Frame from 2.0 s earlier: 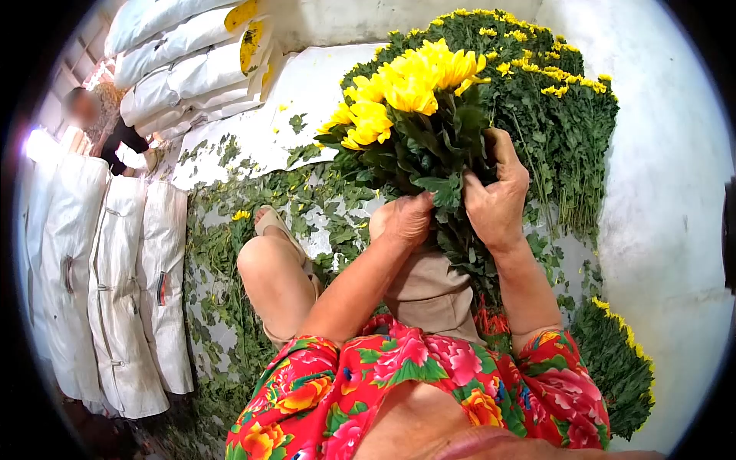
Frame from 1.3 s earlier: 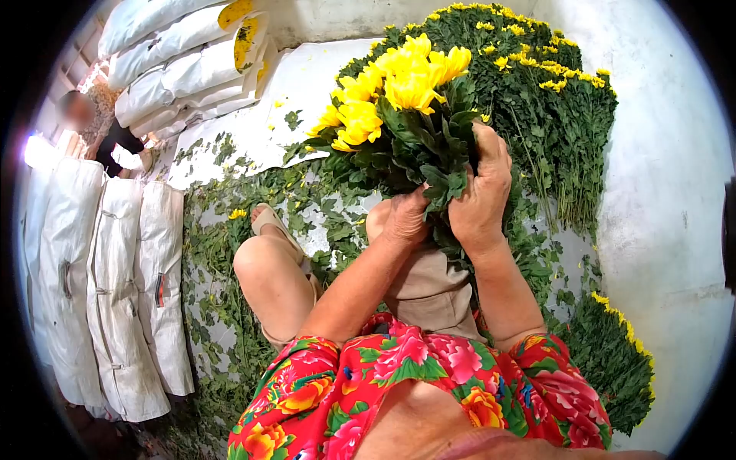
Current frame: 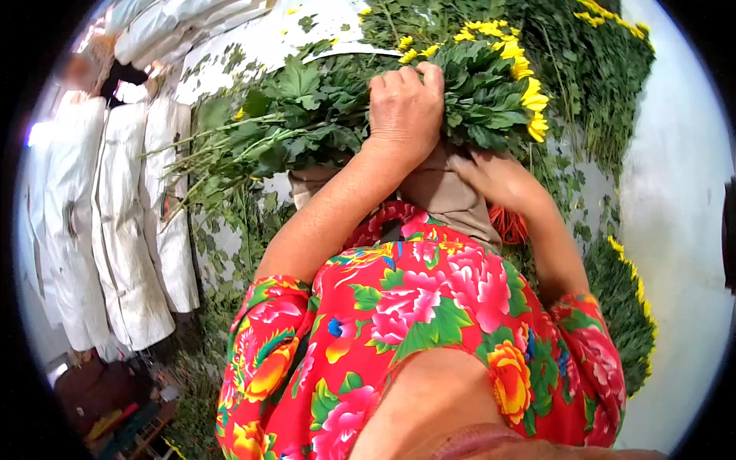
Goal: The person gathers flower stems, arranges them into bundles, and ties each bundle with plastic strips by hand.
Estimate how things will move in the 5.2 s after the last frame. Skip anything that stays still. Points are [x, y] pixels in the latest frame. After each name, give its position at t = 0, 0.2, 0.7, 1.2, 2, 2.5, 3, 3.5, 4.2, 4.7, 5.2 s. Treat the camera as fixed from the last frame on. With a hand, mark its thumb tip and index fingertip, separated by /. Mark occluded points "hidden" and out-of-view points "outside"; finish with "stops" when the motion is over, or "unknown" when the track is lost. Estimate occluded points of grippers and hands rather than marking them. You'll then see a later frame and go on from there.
yellow chrysanthemum bunch: [374, 109] [346, 112] [357, 116] [404, 123] [404, 118] [370, 82] [387, 76] [326, 67] [364, 144] [351, 142] [340, 144]
red plastic tie strip: hidden hidden hidden hidden hidden [577, 204] [504, 168] [359, 123] [367, 101] [363, 99] [351, 111]
left hand: [421, 94]/[422, 72] [425, 92]/[417, 77] [369, 130]/[351, 26] [349, 153]/[351, 96] [342, 148]/[347, 91] [340, 123]/[323, 88] [316, 140]/[352, 134] [329, 97]/[304, 65] [338, 126]/[327, 117] [344, 90]/[351, 113] [364, 112]/[365, 112]
right hand: [460, 165]/[456, 138] [447, 159]/[424, 82] [446, 130]/[405, 70] [451, 142]/[433, 72] [513, 206]/[514, 207] [600, 187]/[595, 182] [410, 108]/[404, 99] [389, 179]/[395, 173] [359, 77]/[369, 82] [366, 80]/[372, 86] [342, 70]/[347, 64]

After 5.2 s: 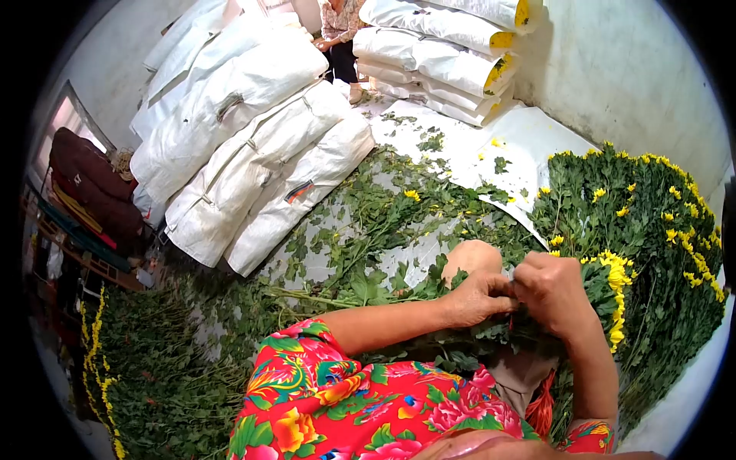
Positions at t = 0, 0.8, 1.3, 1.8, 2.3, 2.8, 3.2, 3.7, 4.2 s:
yellow chrysanthemum bunch: [489, 316] [495, 320] [511, 319] [501, 322] [506, 320] [511, 327] stops
red plastic tie strip: [512, 301] [503, 296] [516, 298] [505, 307] [517, 312] [520, 325] [518, 308] [512, 329] [517, 308]
left hand: [515, 305]/[515, 305] [510, 301]/[507, 296] [508, 291]/[512, 288] [492, 285]/[493, 281] [529, 286]/[517, 298] [528, 298]/[521, 308] [522, 313]/[518, 311] [514, 315]/[516, 311] [511, 297]/[519, 292]
right hand: [530, 275]/[537, 276] [520, 312]/[521, 305] [523, 296]/[519, 290] [523, 349]/[525, 344] [532, 323]/[526, 328] [541, 325]/[537, 330] [541, 321]/[542, 312] [532, 308]/[531, 294] [529, 304]/[525, 293]

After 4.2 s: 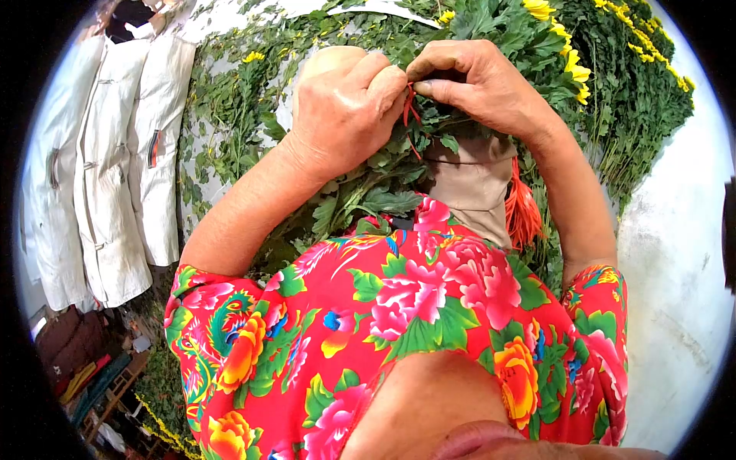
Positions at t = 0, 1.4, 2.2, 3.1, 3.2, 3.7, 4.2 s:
yellow chrysanthemum bunch: [420, 129] [676, 153] [587, 260] [593, 269] stops
red plastic tie strip: [409, 101] [717, 156] hidden hidden hidden hidden hidden
yellow chrysanthemum bunch: hidden hidden hidden [528, 87] [516, 74] [490, 60] [485, 50]
left hand: [391, 92]/[397, 78] [625, 66]/[624, 29] [347, 33]/[342, 29] [470, 82]/[469, 82] [475, 74]/[470, 73] [473, 49]/[467, 61] [475, 56]/[475, 55]
right hand: [426, 89]/[411, 76] [660, 159]/[664, 133] [583, 254]/[596, 276] [530, 132]/[551, 119] [520, 134]/[536, 116] [496, 91]/[508, 78] [504, 78]/[503, 74]

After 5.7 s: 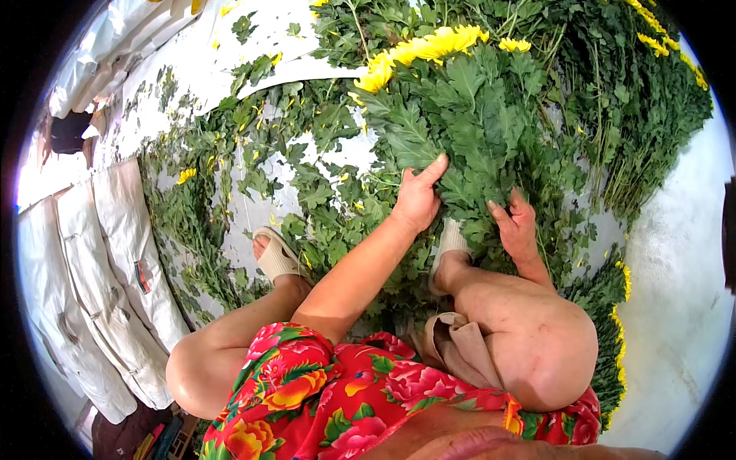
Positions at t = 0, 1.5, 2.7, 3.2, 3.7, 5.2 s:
yellow chrysanthemum bunch: [462, 144] [436, 150] [417, 175] [418, 174] [424, 172] [418, 189]
left hand: [447, 158]/[448, 148] [424, 138]/[437, 139] [399, 155]/[411, 153] [404, 157]/[416, 154] [410, 149]/[422, 147] [398, 161]/[406, 158]
right hand: [491, 203]/[494, 194] [493, 191]/[497, 170] [527, 163]/[530, 147] [481, 178]/[497, 145] [511, 159]/[523, 139] [474, 174]/[483, 152]

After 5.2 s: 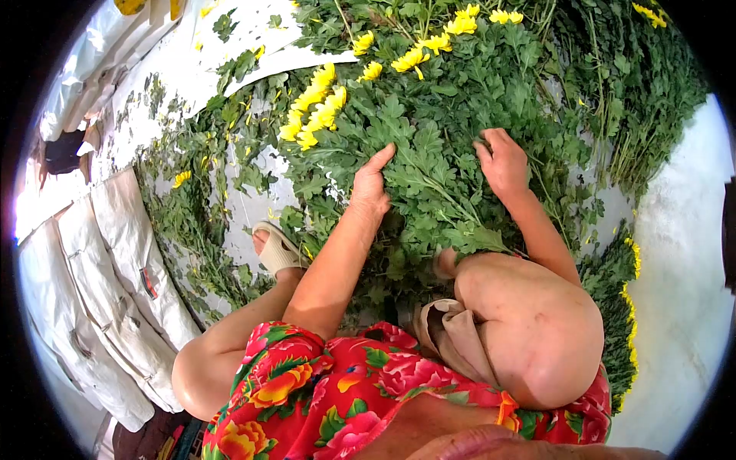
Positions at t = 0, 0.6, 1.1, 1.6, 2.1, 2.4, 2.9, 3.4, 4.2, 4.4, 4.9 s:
yellow chrysanthemum bunch: [414, 172] [404, 174] [407, 171] [413, 165] [406, 137] [393, 151] [401, 167] [404, 166] [407, 166] stops
left hand: [391, 145]/[400, 141] [380, 150]/[392, 146] [386, 148]/[398, 142] [393, 142]/[405, 137] [392, 130]/[406, 120] [389, 134]/[399, 132] [380, 136]/[389, 135] [385, 134]/[393, 133] stops
right hand: [473, 153]/[481, 130] [473, 145]/[471, 133] [456, 154]/[455, 134] [544, 124]/[545, 100] [455, 167]/[443, 123] [439, 180]/[414, 143] [526, 119]/[542, 106] [508, 122]/[521, 102] [532, 114]/[542, 100] [504, 122]/[516, 105] [530, 129]/[549, 104]

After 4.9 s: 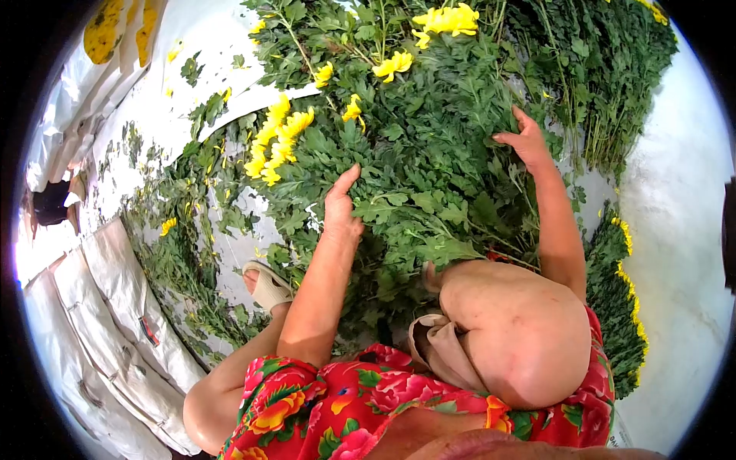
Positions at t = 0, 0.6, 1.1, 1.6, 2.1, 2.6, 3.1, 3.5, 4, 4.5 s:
yellow chrysanthemum bunch: [379, 193] [380, 192] [382, 193] [380, 193] [387, 185] [404, 153] [386, 153] [372, 149] [377, 151] [385, 143]
left hand: [357, 166]/[365, 161] [358, 164]/[366, 161] [359, 164]/[366, 160] [359, 165]/[367, 161] [360, 164]/[368, 162] [383, 153]/[387, 144] [373, 147]/[387, 128] [366, 149]/[378, 136] [367, 160]/[389, 138] [393, 169]/[399, 149]
right hand: [494, 133]/[511, 104] [509, 119]/[521, 103] [479, 119]/[496, 91] [477, 117]/[495, 88] [466, 120]/[489, 84] [463, 183]/[459, 112] [427, 172]/[423, 116] [417, 189]/[417, 117] [408, 194]/[422, 119] [418, 167]/[423, 122]

